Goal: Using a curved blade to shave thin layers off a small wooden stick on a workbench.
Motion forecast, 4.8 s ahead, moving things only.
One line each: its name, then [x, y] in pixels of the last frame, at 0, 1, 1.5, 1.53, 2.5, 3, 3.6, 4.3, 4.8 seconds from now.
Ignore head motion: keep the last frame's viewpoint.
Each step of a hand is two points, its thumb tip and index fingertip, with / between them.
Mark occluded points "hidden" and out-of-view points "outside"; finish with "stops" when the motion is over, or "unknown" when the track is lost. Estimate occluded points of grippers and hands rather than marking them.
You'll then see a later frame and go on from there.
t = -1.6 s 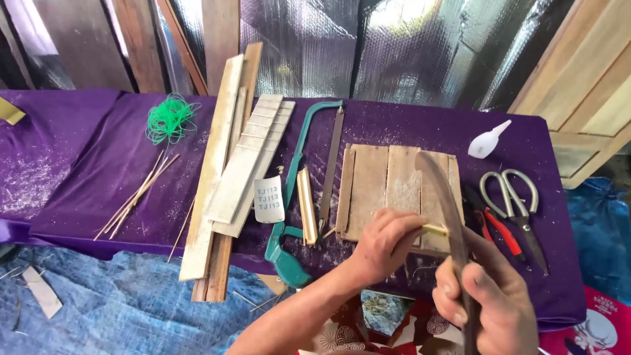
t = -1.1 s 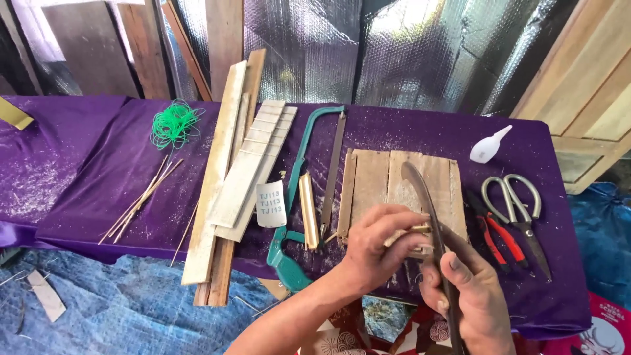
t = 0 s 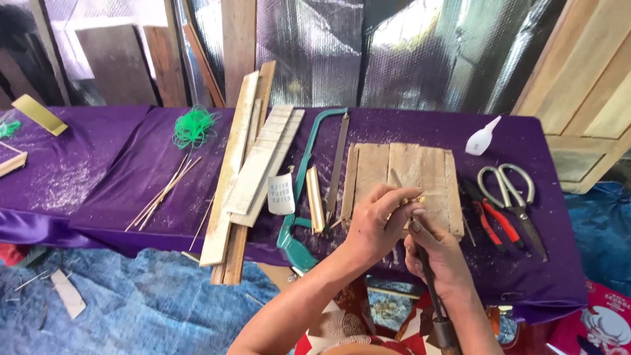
curved sickle blade: [422, 251] [416, 278] [450, 247] [451, 248] [483, 238] [502, 239] [476, 234] [463, 234] [473, 232]
small wooden stick: [408, 201] [325, 176] [382, 224] [387, 229] [421, 241] [437, 240] [418, 231] [412, 224] [427, 246]
left hand: [416, 206]/[416, 191] [294, 139]/[283, 144] [352, 179]/[344, 185] [356, 183]/[348, 189] [362, 226]/[362, 237] [386, 305]/[392, 272] [406, 218]/[407, 211] [394, 207]/[385, 223] [403, 244]/[385, 257]
right hand: [411, 225]/[403, 213] [442, 304]/[401, 299] [458, 277]/[426, 252] [449, 279]/[428, 250] [464, 272]/[464, 241] [480, 273]/[482, 243] [459, 265]/[453, 243] [447, 268]/[446, 259] [456, 265]/[454, 258]

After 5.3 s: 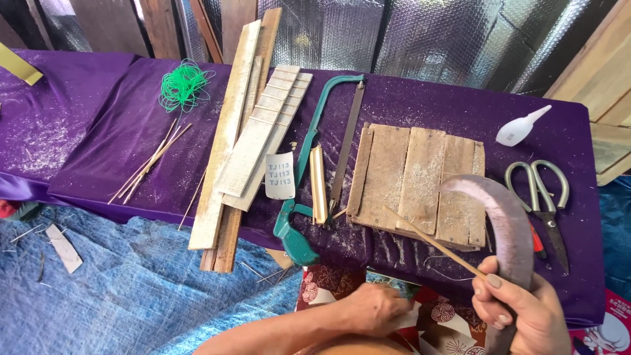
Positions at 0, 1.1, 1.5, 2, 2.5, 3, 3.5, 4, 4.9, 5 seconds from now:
curved sickle blade: [514, 245] [486, 245] [475, 248] [489, 253] [498, 228] [471, 226] [469, 225] [469, 225] [462, 226] [463, 231]
small wooden stick: [436, 244] [417, 258] [413, 257] [398, 199] [437, 219] stops
left hand: [399, 310]/[391, 317] [409, 260]/[414, 256] [404, 254]/[410, 242] [396, 204]/[408, 190] [433, 221]/[455, 220] [437, 219]/[453, 217] [434, 216]/[449, 218] [429, 214]/[453, 215] stops
right hand: [489, 278]/[482, 269] [459, 283]/[464, 234] [445, 287]/[458, 236] [510, 311]/[464, 250] [490, 297]/[482, 231] [463, 283]/[459, 227] [462, 282]/[456, 228] [458, 286]/[457, 236] [452, 284]/[458, 228] [449, 282]/[451, 228]

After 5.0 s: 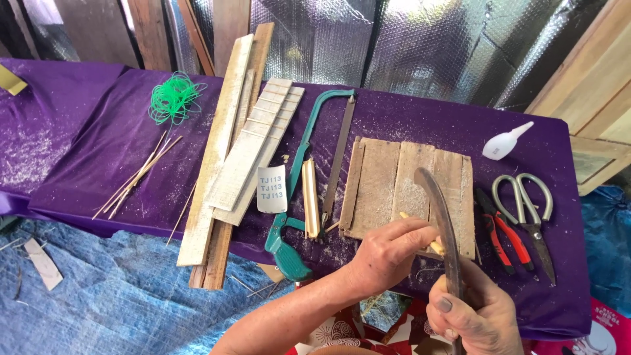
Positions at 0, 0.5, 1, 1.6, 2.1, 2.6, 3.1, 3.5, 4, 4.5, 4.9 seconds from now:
curved sickle blade: [450, 245] [463, 241] [452, 241] [453, 237] [434, 237] [427, 240] [434, 257] [418, 295] [433, 293] [469, 241] [455, 233]
small wooden stick: [424, 235] [432, 232] [432, 232] [434, 227] [430, 221] [426, 211] [324, 227] [337, 191] [340, 203] [426, 228] [436, 236]
left hand: [414, 231]/[437, 231] [420, 229]/[446, 226] [419, 229]/[444, 224] [427, 225]/[429, 221] [434, 229]/[434, 211] [424, 215]/[425, 209] [346, 240]/[361, 222] [309, 162]/[318, 149] [317, 178]/[321, 152] [424, 232]/[433, 220] [435, 237]/[440, 226]
right hand: [437, 297]/[438, 241] [453, 294]/[443, 238] [440, 287]/[445, 234] [436, 271]/[443, 219] [416, 251]/[414, 224] [403, 240]/[403, 223] [415, 267]/[411, 238] [433, 340]/[405, 303] [445, 343]/[412, 328] [461, 302]/[454, 240] [449, 292]/[445, 232]

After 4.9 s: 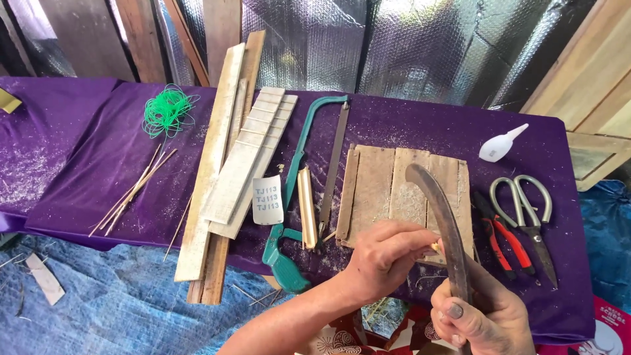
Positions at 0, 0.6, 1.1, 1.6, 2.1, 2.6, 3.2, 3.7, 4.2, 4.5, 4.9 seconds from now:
curved sickle blade: [452, 242] [448, 240] [447, 241] [447, 242] [455, 240] [455, 242] [452, 242] [445, 242] [441, 244] [438, 247] [435, 249]
left hand: [430, 246]/[435, 235] [430, 248]/[432, 237] [429, 246]/[433, 236] [426, 245]/[432, 235] [422, 241]/[438, 238] [424, 246]/[440, 234] [427, 247]/[442, 235] [417, 241]/[439, 238] [414, 239]/[437, 238] [418, 245]/[434, 239] [415, 247]/[432, 240]
right hand: [446, 303]/[441, 240] [441, 303]/[440, 238] [439, 304]/[438, 241] [441, 306]/[438, 241] [448, 306]/[442, 243] [450, 308]/[446, 242] [450, 308]/[442, 242] [444, 307]/[439, 242] [437, 307]/[435, 244] [435, 311]/[437, 248] [431, 310]/[436, 254]

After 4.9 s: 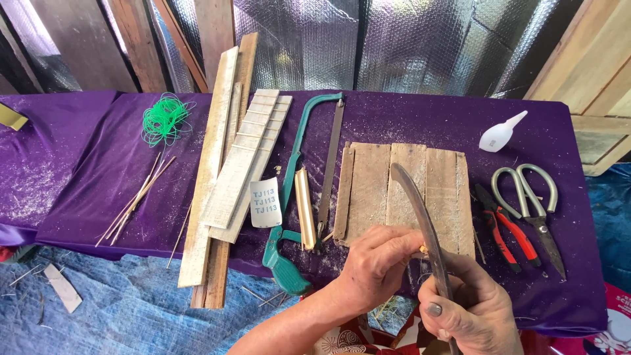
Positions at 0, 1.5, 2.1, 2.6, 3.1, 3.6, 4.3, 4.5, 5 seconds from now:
curved sickle blade: [433, 245] [415, 256] [449, 248] [432, 248] [429, 250] [425, 248] [424, 252] stops
small wooden stick: [422, 248] [390, 235] [391, 228] [408, 241] [414, 247] stops
left hand: [411, 244]/[428, 236] [375, 242]/[376, 234] [380, 217]/[378, 209] [417, 251]/[403, 242] [423, 258]/[409, 245] [421, 256]/[408, 245] [409, 252]/[408, 245] stops
right hand: [431, 307]/[434, 250] [403, 270]/[408, 228] [443, 285]/[426, 247] [429, 306]/[428, 244] [429, 311]/[426, 244] [427, 311]/[421, 245] stops

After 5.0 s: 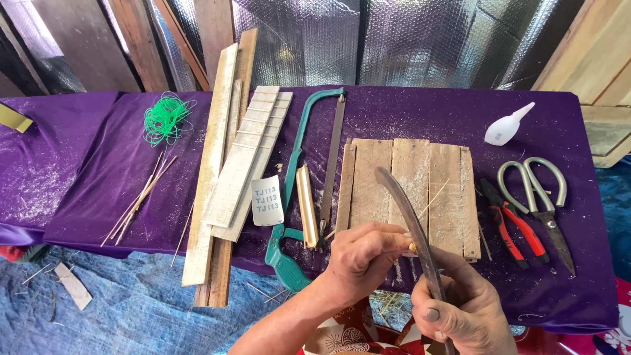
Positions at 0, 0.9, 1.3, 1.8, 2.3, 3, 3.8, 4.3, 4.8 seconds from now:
curved sickle blade: [424, 251] [415, 247] [414, 249] [412, 248] [409, 250] [405, 253] [432, 262] [415, 263] [412, 262]
small wooden stick: [411, 246] [404, 241] [400, 240] [399, 233] [393, 228] [388, 219] [358, 225] [397, 246] [389, 245]
left hand: [406, 249]/[405, 244] [402, 246]/[397, 242] [397, 237]/[395, 238] [395, 238]/[397, 234] [387, 227]/[389, 226] [391, 227]/[386, 221] [343, 225]/[336, 221] [392, 253]/[383, 245] [376, 253]/[367, 250]
right hand: [425, 310]/[420, 245] [414, 296]/[405, 238] [412, 297]/[406, 231] [408, 284]/[405, 230] [402, 276]/[402, 226] [395, 273]/[397, 225] [452, 291]/[418, 242] [436, 301]/[433, 228] [433, 295]/[432, 226]

